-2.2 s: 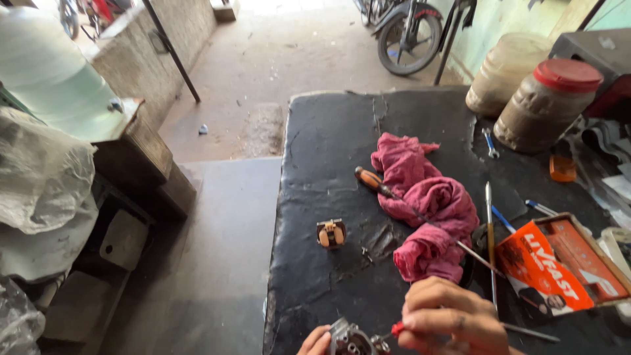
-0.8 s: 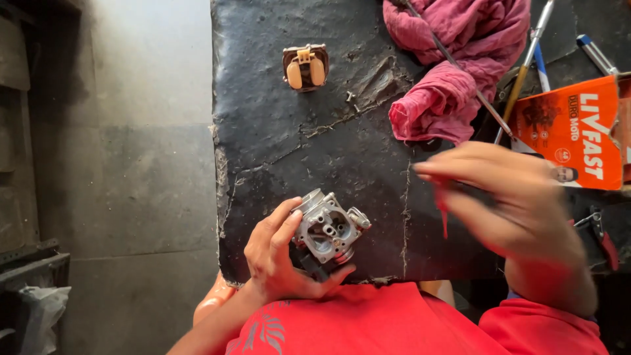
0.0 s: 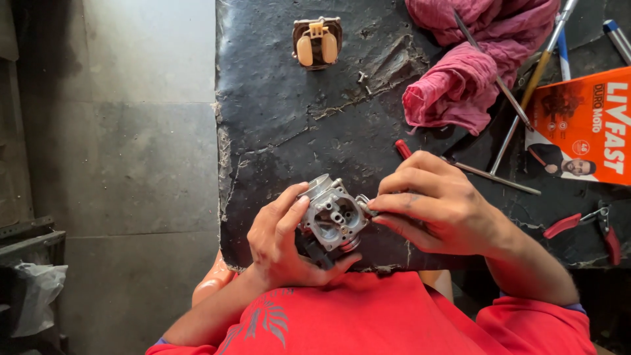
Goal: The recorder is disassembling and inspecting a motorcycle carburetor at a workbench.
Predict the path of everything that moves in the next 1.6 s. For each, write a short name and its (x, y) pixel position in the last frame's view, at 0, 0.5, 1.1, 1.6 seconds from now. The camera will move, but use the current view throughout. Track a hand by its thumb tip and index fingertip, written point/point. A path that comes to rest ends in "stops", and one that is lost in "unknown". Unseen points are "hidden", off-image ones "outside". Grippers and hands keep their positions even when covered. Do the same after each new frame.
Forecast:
small red screwdriver: (406, 153) (406, 153) (417, 150) (459, 223)
right hand: (378, 217)/(372, 204) (383, 220)/(376, 204) (407, 158)/(411, 138) (489, 240)/(525, 199)

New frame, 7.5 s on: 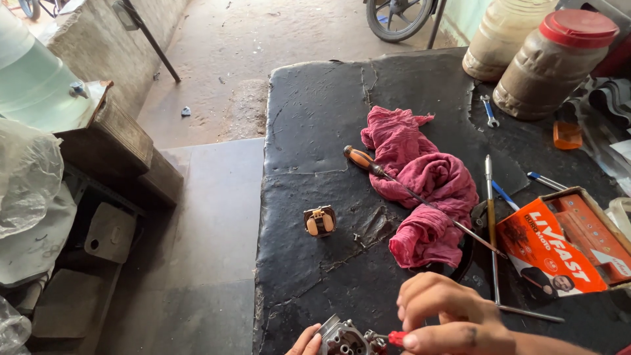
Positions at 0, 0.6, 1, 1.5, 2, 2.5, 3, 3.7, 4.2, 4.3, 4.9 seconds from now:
metal carburetor body: hidden (348, 347) (341, 342) (346, 342) (347, 336) (339, 336) stops
small red screwdriver: (396, 338) (397, 332) (426, 274) (416, 318) stops
slim metal adjusting screw: hidden hidden hidden hidden (376, 293) (377, 269) (374, 265) (367, 246) (370, 265) stops
small coil spring: hidden hidden hidden hidden hidden (377, 271) (369, 261) (360, 245) (354, 234) stops
right hand: outside/(412, 337) (404, 337)/(409, 319) (413, 259)/(408, 242) (384, 333)/(373, 302) (379, 296)/(377, 285) (385, 273)/(378, 262) (380, 270)/(376, 252) (373, 251)/(373, 242) (375, 268)/(376, 259) (373, 272)/(374, 261) (371, 267)/(375, 261)

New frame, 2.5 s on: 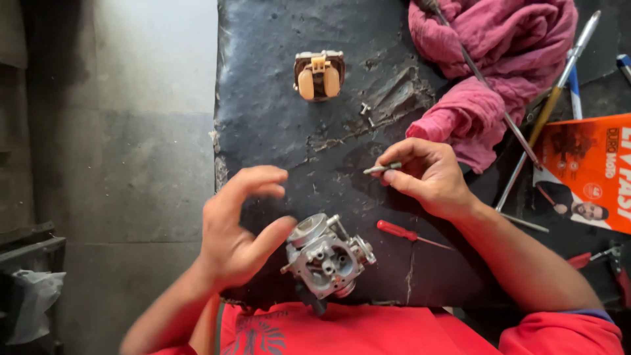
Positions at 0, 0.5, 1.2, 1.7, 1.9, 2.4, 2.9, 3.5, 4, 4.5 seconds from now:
slim metal adjusting screw: (381, 170) (378, 162) (377, 139) (375, 162) (373, 166) (369, 164) (370, 146) (354, 151) (350, 131) (346, 143)
small coil spring: (379, 170) (375, 159) (367, 136) (361, 119) stops
tiny dark washer ring: hidden hidden hidden hidden hidden (365, 158) (354, 136) (351, 125) (349, 116) (349, 116)
left hand: (295, 225)/(283, 179) (364, 164)/(366, 148) (329, 130)/(342, 115) (360, 163)/(367, 144) (349, 170)/(370, 152) (353, 166)/(358, 153) (343, 151)/(349, 139) (349, 128)/(348, 115) (339, 113)/(323, 108) (327, 108)/(311, 108)
right hand: (390, 176)/(384, 162) (384, 172)/(384, 148) (383, 149)/(387, 138) (379, 169)/(383, 159) (375, 174)/(380, 161) (374, 168)/(381, 161) (381, 157)/(384, 149) (361, 167)/(363, 158) (351, 155)/(357, 141) (351, 162)/(357, 154)

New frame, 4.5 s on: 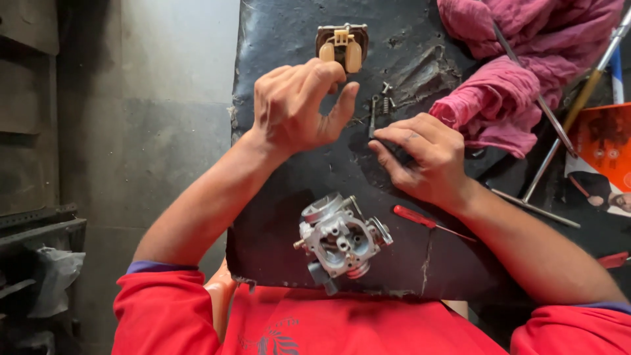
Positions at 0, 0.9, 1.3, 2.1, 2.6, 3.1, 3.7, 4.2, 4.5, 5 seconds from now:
metal carburetor body: (340, 242) (340, 242) (340, 242) (340, 242) (347, 208) (360, 166) (369, 154) (369, 168) (313, 210) (298, 250)
left hand: (353, 82)/(337, 80) (341, 80)/(323, 69) (340, 94)/(324, 77) (344, 91)/(324, 63) (343, 93)/(319, 65) (333, 100)/(314, 68) (310, 167)/(343, 110) (363, 215)/(366, 134) (329, 245)/(294, 164) (298, 258)/(281, 184)
right hand: (373, 144)/(380, 134) (393, 139)/(400, 130) (382, 157)/(387, 150) (371, 258)/(363, 189) (371, 233)/(372, 168) (407, 161)/(386, 134) (423, 127)/(406, 134) (414, 136)/(399, 118) (399, 152)/(397, 135) (384, 232)/(389, 215)

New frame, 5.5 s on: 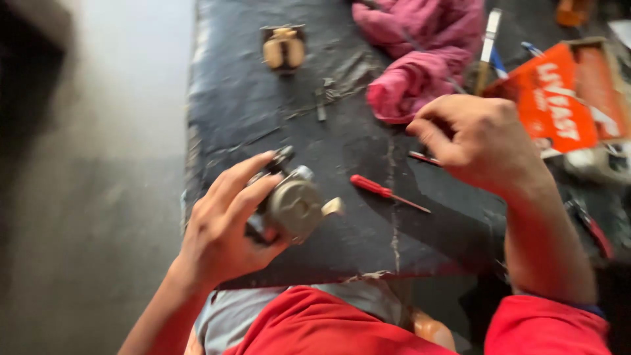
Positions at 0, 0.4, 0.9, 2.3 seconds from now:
long wooden-handled screwdriver: (414, 44) (414, 44) (418, 47) (550, 173)
left hand: (291, 229)/(277, 176) (290, 216)/(282, 172) (298, 222)/(283, 178) (296, 235)/(278, 183)
right hand: (413, 133)/(421, 123) (455, 167)/(475, 161) (454, 100)/(460, 78) (526, 172)/(528, 154)

